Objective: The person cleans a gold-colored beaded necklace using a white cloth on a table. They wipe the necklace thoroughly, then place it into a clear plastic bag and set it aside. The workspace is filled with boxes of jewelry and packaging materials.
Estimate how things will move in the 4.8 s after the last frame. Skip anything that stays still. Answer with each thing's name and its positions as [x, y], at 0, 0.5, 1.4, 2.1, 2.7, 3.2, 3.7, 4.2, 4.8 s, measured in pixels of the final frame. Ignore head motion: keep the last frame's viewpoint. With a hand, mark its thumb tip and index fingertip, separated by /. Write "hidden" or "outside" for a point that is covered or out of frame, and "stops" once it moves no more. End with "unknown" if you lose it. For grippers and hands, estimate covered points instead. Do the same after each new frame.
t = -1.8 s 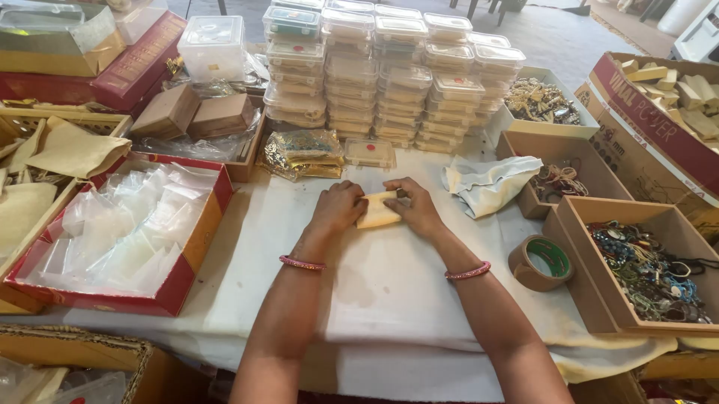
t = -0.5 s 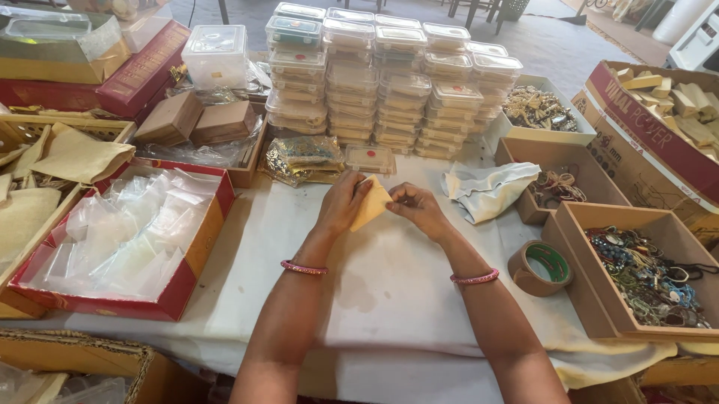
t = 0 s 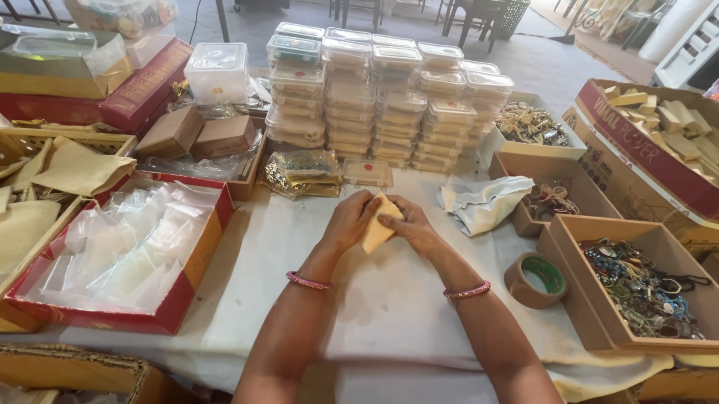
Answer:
folded beige fabric pouch: [381, 222] [381, 216] [363, 227] [366, 220] [367, 214] [362, 212] [367, 207] [367, 207] [397, 204]
small clear hinged plastic box: hidden hidden hidden hidden hidden hidden hidden outside [349, 162]
left hand: [378, 200]/[373, 205] [368, 216]/[367, 211] [357, 214]/[349, 213] [367, 230]/[360, 210] [364, 200]/[360, 195] [269, 166]/[255, 148] outside outside [324, 194]/[329, 174]
right hand: [380, 216]/[376, 201] [389, 222]/[392, 215] [358, 237]/[364, 216] [384, 232]/[378, 219] [372, 209]/[371, 206] [370, 203]/[364, 202] [372, 199]/[368, 200] [372, 201]/[368, 200] [407, 204]/[399, 197]

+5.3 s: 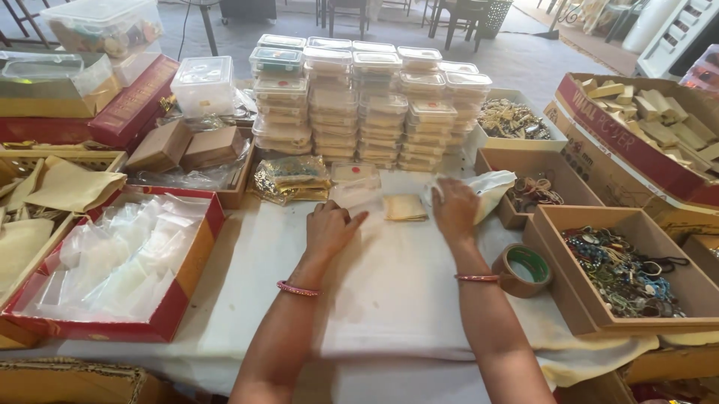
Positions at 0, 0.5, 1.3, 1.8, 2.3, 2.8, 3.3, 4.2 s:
small clear hinged plastic box: [357, 193] [351, 196] [346, 208] [345, 209] [341, 203] [344, 198] [341, 194] [358, 193]
white wiping cloth: [483, 191] [429, 171] [371, 186] [365, 187] [347, 202] [354, 200] [351, 198] [356, 204]
left hand: [364, 221]/[348, 221] [346, 214]/[339, 200] [331, 193]/[355, 187] [327, 190]/[356, 188] [319, 188]/[348, 186] [322, 190]/[357, 191] [317, 190]/[345, 179] [344, 197]/[342, 177]
right hand: [433, 190]/[440, 180] [431, 181]/[440, 175] [360, 211]/[361, 187] [356, 217]/[356, 191] [346, 239]/[335, 218] [359, 232]/[347, 214] [354, 229]/[355, 192] [348, 225]/[345, 209]

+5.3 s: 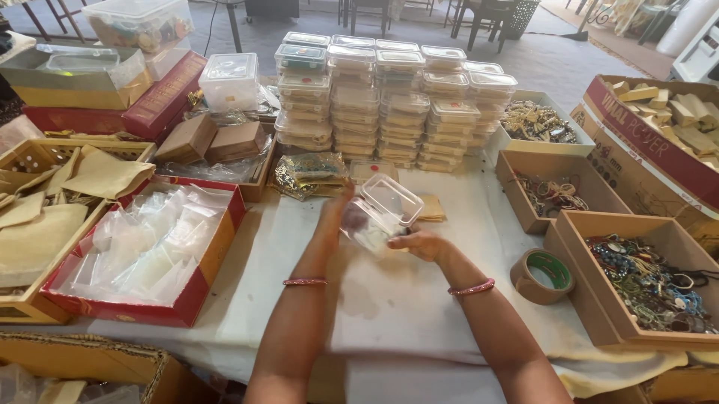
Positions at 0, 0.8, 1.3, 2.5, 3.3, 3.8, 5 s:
small clear hinged plastic box: [380, 211] [355, 180] [387, 190] [390, 190] [404, 206] [399, 199] [410, 206]
white wiping cloth: [375, 235] [379, 193] [422, 196] [403, 176] [422, 179] [413, 183] [428, 188]
left hand: [348, 182]/[361, 191] [352, 182]/[366, 168] [394, 207]/[392, 176] [384, 202]/[403, 184] [392, 203]/[414, 198] [387, 208]/[407, 198] [406, 220]/[421, 200]
right hand: [392, 240]/[385, 220] [371, 235]/[369, 207] [419, 198]/[409, 188] [400, 205]/[414, 181] [373, 231]/[379, 198] [382, 222]/[391, 189] [432, 222]/[430, 197]

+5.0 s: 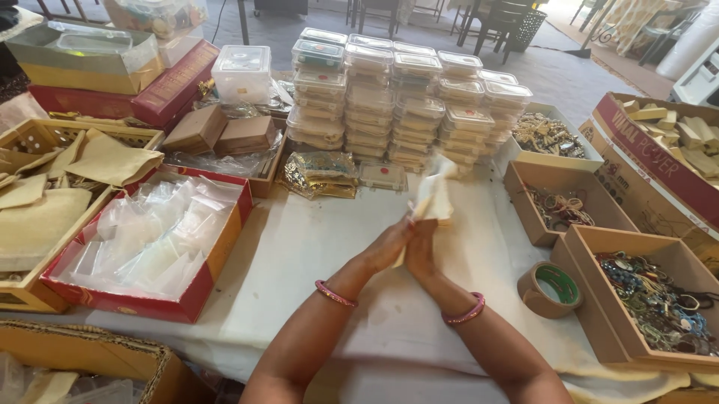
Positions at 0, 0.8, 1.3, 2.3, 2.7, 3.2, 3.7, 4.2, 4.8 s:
small clear hinged plastic box: [415, 211] [406, 199] [403, 207] [378, 199] [374, 207] [377, 203] [366, 199] [352, 198] [380, 208]
white wiping cloth: [433, 193] [389, 208] [434, 200] [375, 224] [392, 221] [386, 207] [390, 199] [366, 225] [377, 255]
left hand: [411, 225]/[424, 205] [413, 222]/[408, 184] [402, 215]/[408, 195] [346, 192]/[386, 187] [341, 189]/[389, 184] [355, 193]/[386, 190] [355, 197]/[376, 174] [346, 189]/[353, 176] [376, 205]/[381, 194]
right hand: [435, 228]/[434, 203] [422, 209]/[411, 192] [449, 192]/[428, 184] [369, 243]/[369, 211] [391, 229]/[393, 210] [373, 237]/[376, 221] [378, 222]/[386, 205] [372, 243]/[367, 232] [375, 235]/[368, 243]

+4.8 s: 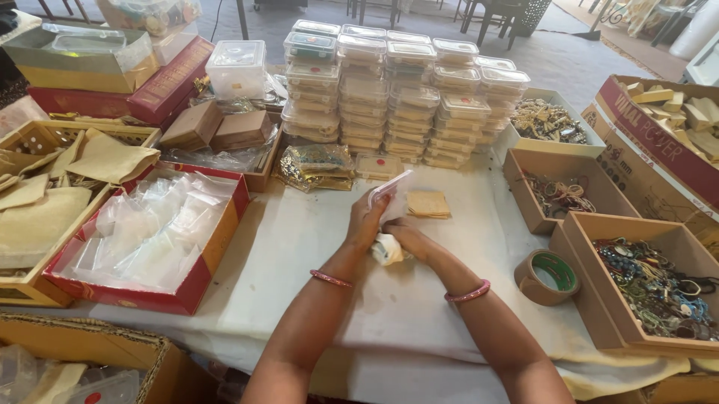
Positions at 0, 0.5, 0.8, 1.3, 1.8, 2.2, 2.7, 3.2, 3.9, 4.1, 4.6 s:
small clear hinged plastic box: [389, 200] [376, 202] [379, 203] [381, 191] [379, 197] [391, 187] [364, 185] [367, 188] [392, 177] [396, 177] [402, 187]
white wiping cloth: [386, 247] [387, 192] [391, 188] [380, 197] [383, 200] [404, 183] [388, 218] [374, 209] [387, 193] [389, 198] [388, 219]
left hand: [384, 197]/[389, 186] [366, 185]/[388, 185] [364, 185]/[389, 183] [354, 178]/[393, 184] [360, 183]/[392, 184] [388, 195]/[392, 171] [359, 181]/[365, 160] [346, 174]/[362, 166] [367, 184]/[383, 174] [376, 188]/[380, 171] [369, 188]/[390, 178]
right hand: [384, 227]/[377, 235] [386, 220]/[384, 199] [395, 213]/[387, 194] [384, 223]/[375, 220] [384, 225]/[377, 215] [396, 211]/[397, 195] [392, 222]/[382, 210] [368, 241]/[372, 225] [379, 220]/[380, 201] [386, 209]/[383, 196] [375, 216]/[381, 201]

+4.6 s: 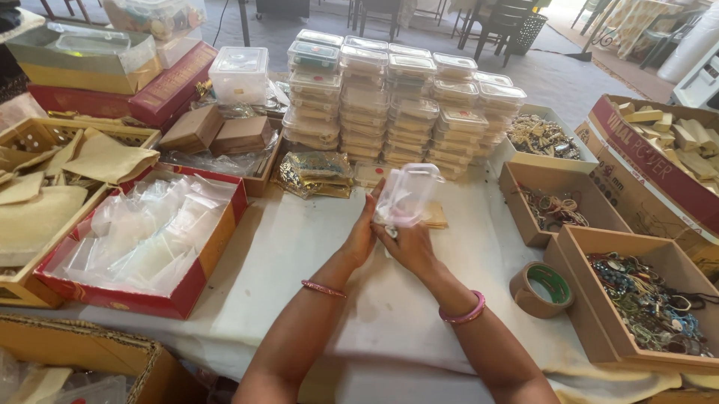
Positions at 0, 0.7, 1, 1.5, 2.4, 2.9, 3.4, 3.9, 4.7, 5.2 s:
small clear hinged plastic box: [404, 196] [415, 205] [419, 202] [388, 192] [393, 201] [383, 197] [386, 200] [385, 204] [397, 216] [385, 187]
white wiping cloth: [390, 228] [397, 220] [396, 214] [393, 207] [422, 190] [410, 192] [403, 205] [404, 193] [437, 191] [398, 188]
left hand: [372, 197]/[392, 187] [389, 208]/[396, 189] [403, 222]/[389, 180] [376, 194]/[387, 190] [391, 205]/[395, 197] [362, 188]/[392, 181] [368, 192]/[392, 184] [370, 190]/[399, 188] [386, 199]/[386, 191] [379, 200]/[390, 174]
right hand: [377, 224]/[383, 209] [378, 239]/[391, 202] [381, 234]/[389, 202] [390, 240]/[387, 209] [393, 218]/[411, 191] [387, 225]/[399, 202] [397, 226]/[397, 217] [391, 225]/[394, 209] [450, 191]/[451, 181] [392, 224]/[390, 202]

